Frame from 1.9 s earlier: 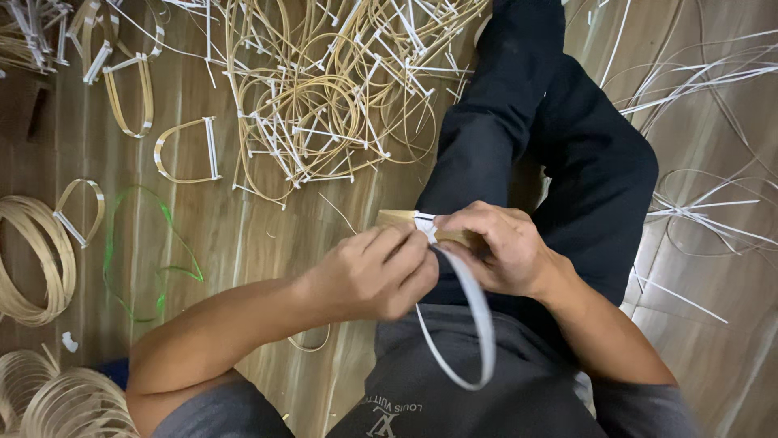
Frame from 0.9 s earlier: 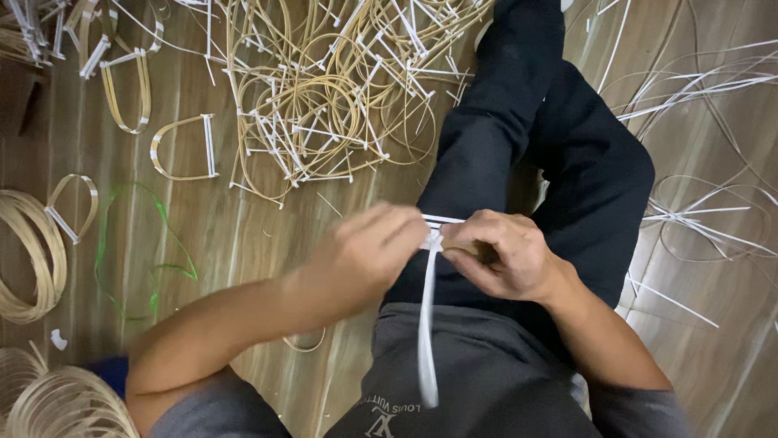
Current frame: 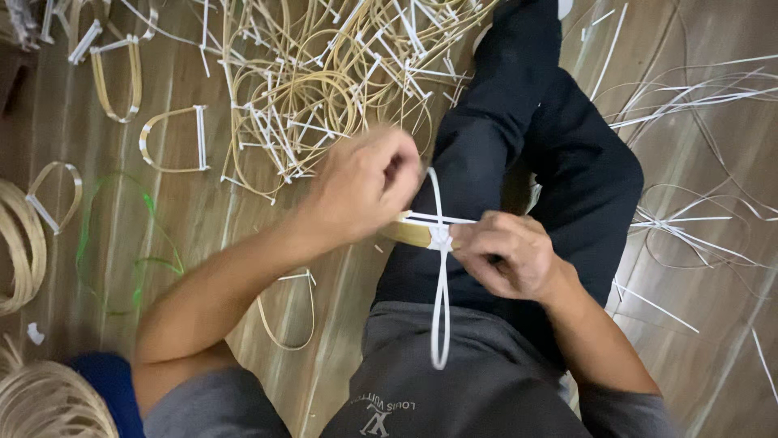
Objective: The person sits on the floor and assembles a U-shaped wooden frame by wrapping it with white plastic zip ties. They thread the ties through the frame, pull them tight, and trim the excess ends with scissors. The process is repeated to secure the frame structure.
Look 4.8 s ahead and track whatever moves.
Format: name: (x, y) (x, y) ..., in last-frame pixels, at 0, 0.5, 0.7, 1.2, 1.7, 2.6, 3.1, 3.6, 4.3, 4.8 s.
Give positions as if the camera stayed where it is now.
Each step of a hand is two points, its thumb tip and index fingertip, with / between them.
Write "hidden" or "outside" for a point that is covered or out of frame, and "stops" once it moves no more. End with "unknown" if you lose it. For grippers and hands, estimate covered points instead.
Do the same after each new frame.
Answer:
U-shaped wooden frame with white crossbars: (435, 235) (466, 244) (452, 236) (453, 241) (466, 243) (484, 206) (507, 200) (493, 213) stops
white plastic tie strip: (441, 292) (460, 314) (452, 213) (433, 171) (416, 184) (418, 339) (449, 273) (470, 301) (476, 306) (479, 308)
left hand: (413, 160)/(405, 162) (467, 230)/(460, 234) (423, 138)/(426, 142) (429, 138)/(439, 140) (459, 230)/(463, 230) (462, 226)/(475, 209) (469, 216)/(496, 199) (467, 228)/(470, 219) (468, 217)/(466, 228) (468, 217)/(464, 228)
right hand: (459, 245)/(468, 241) (472, 253)/(486, 257) (473, 249)/(485, 257) (479, 256)/(492, 265) (482, 269)/(486, 267) (501, 204)/(517, 178) (469, 256)/(463, 254) (465, 236)/(451, 248) (458, 252)/(447, 270) (458, 250)/(447, 265)

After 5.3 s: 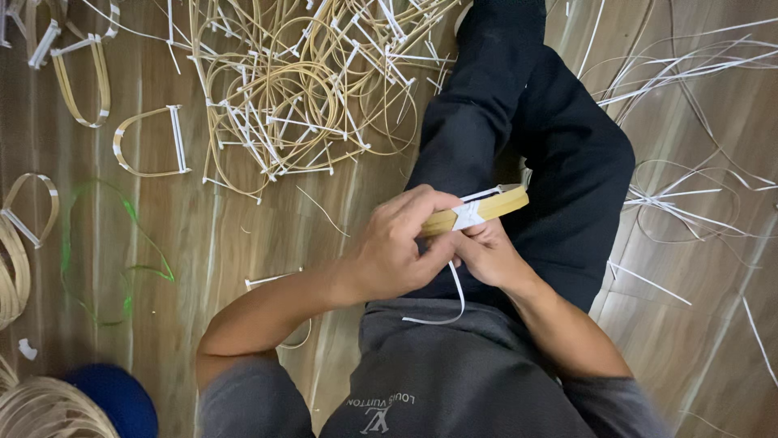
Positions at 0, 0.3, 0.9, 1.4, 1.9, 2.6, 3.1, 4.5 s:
U-shaped wooden frame with white crossbars: (469, 212) (466, 206) (334, 179) (379, 244) (375, 259) (415, 292) (404, 271) (380, 305)
white plastic tie strip: (461, 302) (448, 298) (296, 112) (435, 275) (441, 287) (380, 340) (416, 262) (449, 263)
left hand: (454, 233)/(459, 205) (443, 223)/(443, 198) (289, 121)/(306, 116) (452, 219)/(466, 211) (454, 256)/(477, 240) (437, 285)/(445, 266) (383, 245)/(377, 237) (450, 285)/(451, 279)
right hand: (443, 234)/(432, 238) (433, 237)/(425, 245) (548, 227)/(533, 211) (460, 231)/(448, 201) (464, 248)/(454, 231) (480, 271)/(470, 256) (477, 261)/(467, 250) (465, 279)/(453, 265)

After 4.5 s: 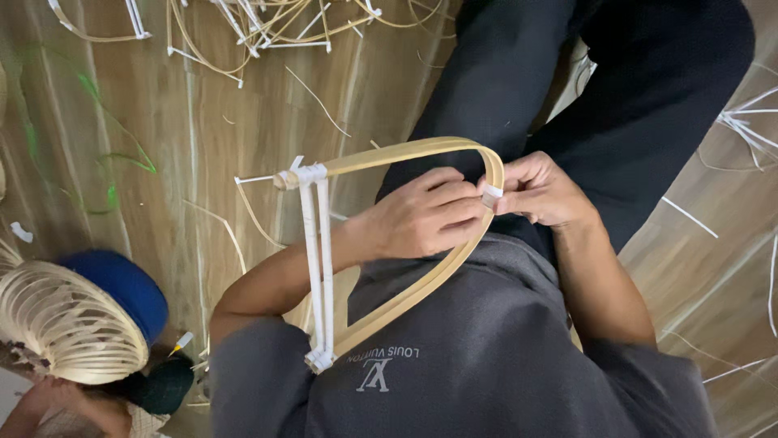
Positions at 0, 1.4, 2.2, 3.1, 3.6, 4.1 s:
U-shaped wooden frame with white crossbars: (389, 231) (373, 225) (376, 242) (382, 243) (376, 246) (379, 235)
white plastic tie strip: (486, 197) (492, 205) (415, 201) (490, 229) (470, 237) (452, 215)
left hand: (483, 224)/(486, 218) (488, 225)/(488, 212) (492, 225)/(489, 224) (486, 243)/(485, 236) (461, 205)/(470, 189) (426, 200)/(432, 199)
right hand: (494, 206)/(483, 186) (491, 209)/(478, 191) (489, 227)/(477, 209) (495, 235)/(481, 218) (497, 232)/(482, 214) (498, 227)/(485, 209)

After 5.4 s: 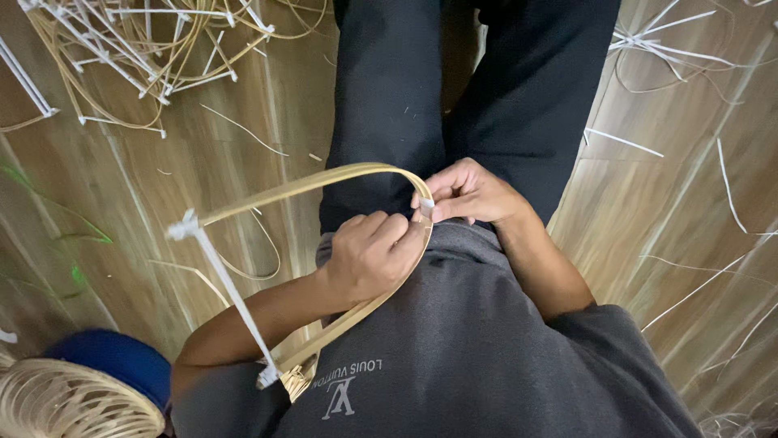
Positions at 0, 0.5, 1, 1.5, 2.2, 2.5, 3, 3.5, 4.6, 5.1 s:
U-shaped wooden frame with white crossbars: (316, 253) (318, 265) (319, 267) (319, 266) (322, 264) (322, 260) (322, 261) (330, 260) (323, 264) (325, 266)
white plastic tie strip: (423, 212) (421, 226) (422, 220) (420, 220) (416, 221) (419, 218) (420, 223) (424, 211) (427, 283) (351, 158)
left hand: (424, 227)/(423, 220) (426, 239)/(429, 228) (425, 234)/(426, 224) (425, 232)/(425, 225) (428, 230)/(426, 229) (426, 227)/(423, 229) (425, 232)/(420, 233) (431, 222)/(422, 226) (412, 231)/(411, 221) (380, 223)/(384, 226)

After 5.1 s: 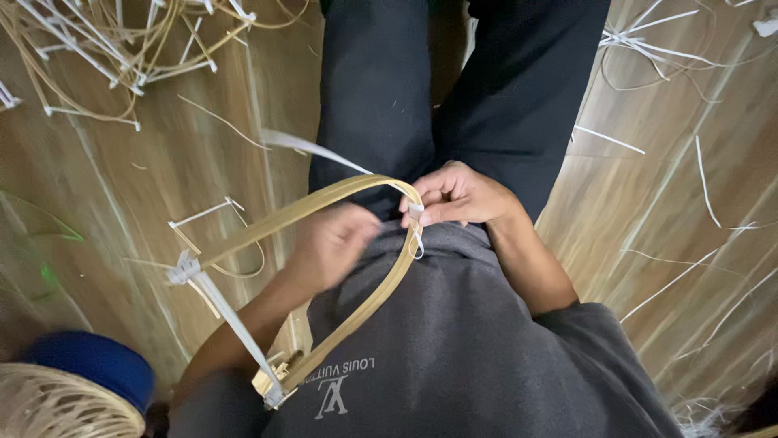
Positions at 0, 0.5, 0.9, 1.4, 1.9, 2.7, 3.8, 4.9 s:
U-shaped wooden frame with white crossbars: (314, 270) (313, 272) (315, 273) (314, 277) (317, 286) (317, 293) (347, 201) (401, 112)
white plastic tie strip: (340, 158) (342, 158) (340, 159) (402, 239) (267, 214) (318, 109) (215, 148) (451, 309)
left hand: (371, 225)/(375, 228) (410, 259)/(398, 249) (388, 235)/(394, 208) (398, 220)/(397, 212) (354, 170)/(342, 171) (352, 168)/(341, 131) (261, 169)/(258, 102) (468, 198)/(463, 200)
right hand: (421, 218)/(403, 209) (421, 217)/(403, 206) (420, 218)/(404, 207) (422, 220)/(404, 207) (417, 222)/(404, 211) (409, 220)/(392, 208) (507, 173)/(526, 90) (510, 139)/(518, 134)

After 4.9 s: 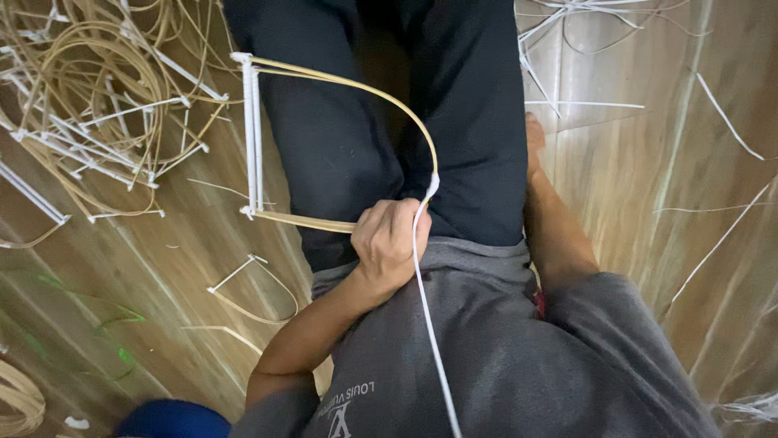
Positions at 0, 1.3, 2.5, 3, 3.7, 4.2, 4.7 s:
U-shaped wooden frame with white crossbars: (334, 148) (267, 167) (259, 175) (264, 174) (304, 175) (303, 187) (273, 201)
white plastic tie strip: (427, 316) (271, 255) (286, 268) (288, 264) (272, 172) (272, 97) (440, 101)
black scissors: hidden (422, 229) (407, 224) (414, 224) (537, 125) hidden hidden
left hand: (422, 207)/(415, 211) (365, 188)/(354, 185) (363, 193)/(353, 191) (365, 195)/(357, 195) (365, 210)/(363, 211) (367, 223)/(368, 208) (375, 228)/(377, 224)
right hand: (492, 125)/(501, 118) (409, 255)/(421, 249) (390, 240)/(405, 253) (400, 237)/(425, 254) (519, 127)/(522, 135) (514, 137)/(525, 131) (358, 234)/(345, 206)

